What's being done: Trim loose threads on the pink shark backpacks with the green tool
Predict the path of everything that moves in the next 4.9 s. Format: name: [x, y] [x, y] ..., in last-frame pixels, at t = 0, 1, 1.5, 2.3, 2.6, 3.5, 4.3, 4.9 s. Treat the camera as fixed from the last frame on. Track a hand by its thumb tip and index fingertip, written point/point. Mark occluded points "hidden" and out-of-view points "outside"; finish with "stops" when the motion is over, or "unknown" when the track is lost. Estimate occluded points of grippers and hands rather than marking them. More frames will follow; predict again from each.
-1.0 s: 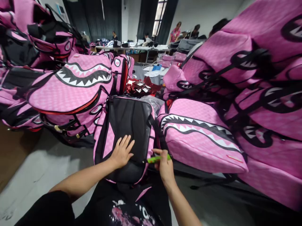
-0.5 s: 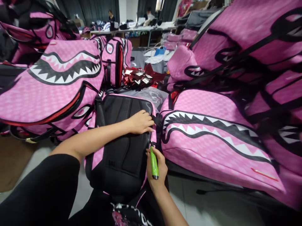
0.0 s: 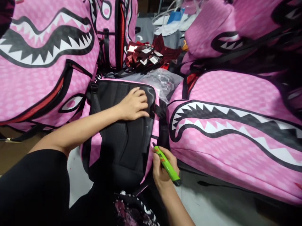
green thread-trimming tool: [167, 164] [167, 135] [166, 134] [168, 131] [167, 132] [165, 150] [140, 168] [125, 170]
pink shark backpack with black back panel: [122, 135] [121, 119] [121, 115] [121, 112] [120, 112] [119, 130] [133, 180] [135, 179]
left hand: [147, 113]/[142, 106] [143, 127]/[145, 124] [144, 127]/[145, 125] [145, 127]/[146, 124] [145, 130]/[146, 122] [141, 128]/[144, 117] [124, 154]/[116, 142] [114, 138]/[119, 117]
right hand: [156, 151]/[159, 146] [149, 129]/[153, 130] [150, 128]/[152, 130] [149, 126]/[151, 129] [151, 128]/[153, 130] [152, 143]/[155, 134] [140, 155]/[133, 148] [121, 154]/[114, 151]

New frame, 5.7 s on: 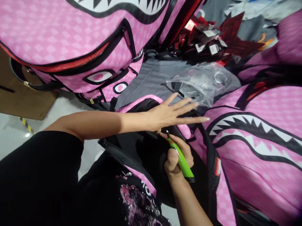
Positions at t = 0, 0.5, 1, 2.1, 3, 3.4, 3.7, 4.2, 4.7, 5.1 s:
green thread-trimming tool: [181, 159] [179, 155] [179, 142] [177, 142] [181, 140] [174, 135] [170, 136] [165, 136] stops
pink shark backpack with black back panel: [163, 154] [165, 153] [162, 151] [159, 149] [159, 152] [157, 148] [156, 147] [155, 146] [154, 142] [154, 142]
left hand: [166, 125]/[202, 120] [161, 121]/[189, 111] [159, 120]/[181, 103] [160, 121]/[178, 101] [155, 118]/[177, 102] [154, 115]/[174, 101] [154, 115]/[174, 102] [157, 119]/[174, 103] [157, 119]/[174, 103] [154, 113]/[173, 96]
right hand: [170, 148]/[170, 136] [167, 146]/[168, 137] [166, 137]/[167, 131] [165, 137]/[163, 130] [167, 135]/[168, 128] [163, 134]/[164, 128] [159, 133]/[159, 127] stops

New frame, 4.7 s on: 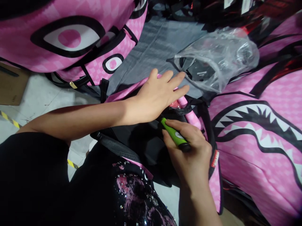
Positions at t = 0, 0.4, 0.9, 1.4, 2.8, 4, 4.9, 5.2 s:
green thread-trimming tool: [175, 134] [174, 133] [173, 135] [173, 136] [161, 130] [158, 123] [159, 123] [156, 120]
pink shark backpack with black back panel: [156, 138] [156, 138] [154, 138] [157, 143] [169, 153] [163, 145] [163, 145] [162, 143]
left hand: [162, 110]/[187, 89] [158, 103]/[188, 78] [164, 108]/[193, 83] [161, 108]/[193, 82] [139, 98]/[177, 78] [140, 95]/[175, 78] [139, 94]/[175, 77] [138, 96]/[176, 77]
right hand: [163, 129]/[163, 121] [163, 129]/[162, 122] [162, 129]/[163, 122] [161, 129]/[163, 122] [150, 126]/[151, 117] [153, 125]/[148, 117] [150, 123]/[151, 113] [149, 119]/[153, 112]

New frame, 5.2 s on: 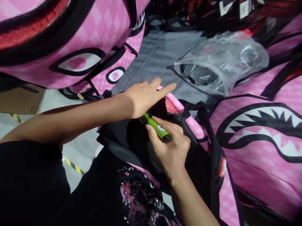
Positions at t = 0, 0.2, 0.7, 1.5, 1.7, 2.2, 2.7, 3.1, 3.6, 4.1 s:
green thread-trimming tool: [157, 127] [161, 130] [159, 128] [161, 131] [160, 129] [178, 137] [202, 130] [228, 122] [276, 108] [203, 139]
pink shark backpack with black back panel: [165, 151] [165, 152] [166, 151] [166, 152] [164, 152] [163, 158] [162, 144] [161, 141] [164, 171] [159, 168]
small flat black piece: hidden hidden hidden hidden hidden hidden hidden [188, 92] [215, 93] [175, 122]
left hand: [139, 104]/[175, 85] [140, 104]/[175, 86] [143, 106]/[174, 85] [141, 102]/[173, 85] [141, 101]/[173, 85] [140, 101]/[174, 85] [139, 99]/[173, 84] [138, 97]/[173, 84] [197, 101]/[205, 86] [130, 108]/[125, 85]
right hand: [150, 126]/[154, 120] [152, 126]/[156, 121] [152, 126]/[154, 120] [154, 129]/[152, 120] [153, 128]/[152, 120] [178, 134]/[175, 126] [196, 72]/[202, 73] [199, 82]/[202, 82] [242, 102]/[232, 88] [195, 129]/[182, 119]

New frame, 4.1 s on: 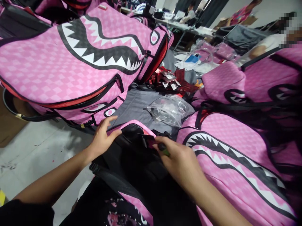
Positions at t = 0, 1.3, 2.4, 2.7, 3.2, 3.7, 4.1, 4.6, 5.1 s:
green thread-trimming tool: [163, 149] [125, 137] hidden hidden hidden hidden hidden [125, 143] hidden
pink shark backpack with black back panel: [144, 176] [144, 178] [148, 178] [148, 181] [149, 181] [151, 181] [149, 177] [152, 177] [158, 179]
left hand: [123, 132]/[120, 119] [117, 142]/[115, 130] [121, 144]/[117, 129] [121, 143]/[118, 128] [122, 143]/[117, 129] [121, 144]/[117, 130] [119, 148]/[114, 134] [119, 147]/[115, 133] [123, 148]/[117, 132]
right hand: [159, 144]/[152, 139] [127, 141]/[124, 138] [127, 136]/[123, 132] [129, 135]/[127, 134] [125, 136]/[126, 137] [129, 143]/[130, 143] [140, 150]/[133, 144] [121, 137]/[122, 140] [158, 157]/[156, 164]

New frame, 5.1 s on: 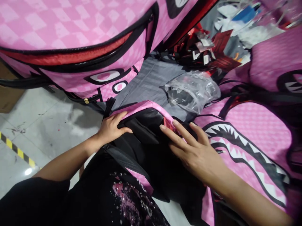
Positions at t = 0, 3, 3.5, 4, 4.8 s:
green thread-trimming tool: hidden hidden hidden [182, 166] [180, 155]
pink shark backpack with black back panel: [158, 157] [248, 103] stops
pink shark backpack with black back panel: [80, 31] [90, 18] hidden [135, 141] [144, 131]
left hand: [132, 130]/[127, 112] [124, 43]/[116, 6] unknown

